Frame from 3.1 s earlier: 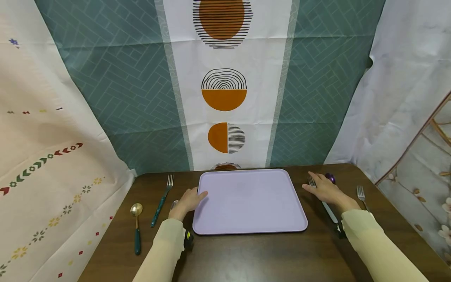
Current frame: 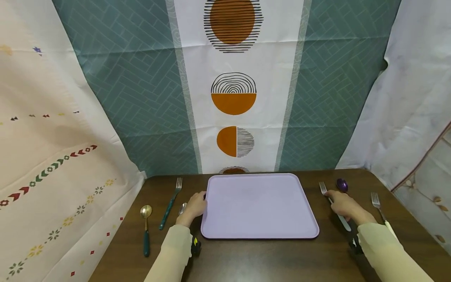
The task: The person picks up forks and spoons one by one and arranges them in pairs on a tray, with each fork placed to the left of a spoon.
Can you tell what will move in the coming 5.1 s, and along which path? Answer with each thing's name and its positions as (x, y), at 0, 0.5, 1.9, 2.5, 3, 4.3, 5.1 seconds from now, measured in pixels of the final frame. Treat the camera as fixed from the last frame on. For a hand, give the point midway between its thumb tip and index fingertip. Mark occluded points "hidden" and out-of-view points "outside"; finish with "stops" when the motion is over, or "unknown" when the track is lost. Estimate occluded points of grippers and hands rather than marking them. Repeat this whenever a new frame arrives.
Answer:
fork with light blue handle: (335, 207) (333, 203) (326, 198) (321, 196) (313, 192) (292, 191) (284, 192)
right hand: (329, 199) (329, 196) (322, 192) (316, 191) (307, 187) (287, 187) (279, 186)

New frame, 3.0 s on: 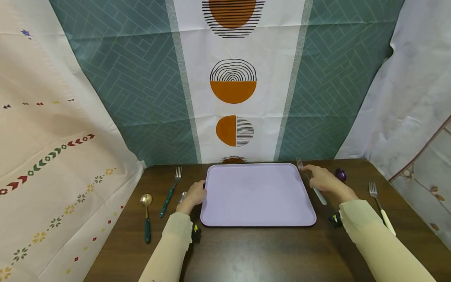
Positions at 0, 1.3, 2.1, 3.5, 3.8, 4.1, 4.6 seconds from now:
fork with light blue handle: (311, 182) (291, 181) (283, 182) (271, 183) (266, 184) (262, 184) (254, 184)
right hand: (306, 177) (286, 176) (278, 175) (266, 178) (261, 179) (257, 180) (249, 179)

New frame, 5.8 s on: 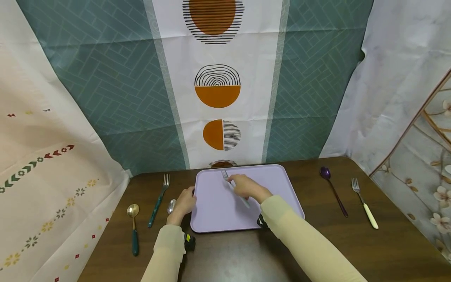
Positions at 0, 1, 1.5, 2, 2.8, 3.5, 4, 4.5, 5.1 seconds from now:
fork with light blue handle: (236, 190) (220, 194) (219, 197) (218, 197) (215, 195) (209, 198) stops
right hand: (230, 185) (214, 188) (212, 192) (211, 194) (210, 196) (207, 200) (206, 200) (206, 199) (209, 197)

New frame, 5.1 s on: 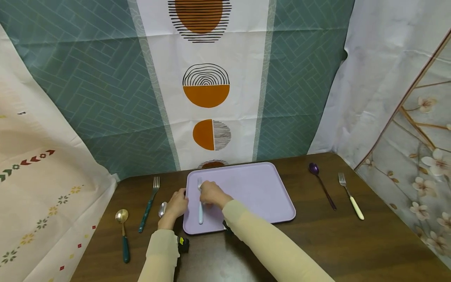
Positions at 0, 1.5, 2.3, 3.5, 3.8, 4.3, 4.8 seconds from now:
right hand: (201, 198) (234, 172) (259, 163) (294, 162) (299, 163) (305, 170) (315, 174)

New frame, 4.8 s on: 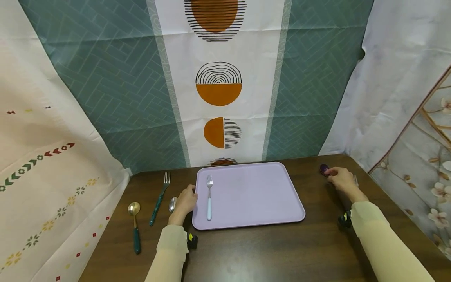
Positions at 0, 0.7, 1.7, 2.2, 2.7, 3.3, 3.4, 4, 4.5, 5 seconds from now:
long purple spoon: (335, 189) (335, 190) (336, 189) (336, 189) (337, 190) (337, 188) (336, 188) (333, 186) (325, 184) (306, 177)
right hand: (326, 176) (331, 178) (330, 180) (329, 179) (331, 179) (330, 177) (329, 177) (325, 176) (317, 173) (298, 167)

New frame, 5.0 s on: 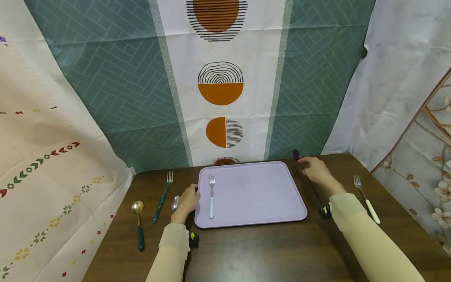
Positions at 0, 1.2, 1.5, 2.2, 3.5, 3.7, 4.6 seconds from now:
long purple spoon: (308, 175) (289, 178) (284, 180) (275, 181) (257, 184) (256, 185) (246, 186)
right hand: (300, 166) (282, 169) (276, 171) (267, 173) (252, 176) (250, 177) (240, 179)

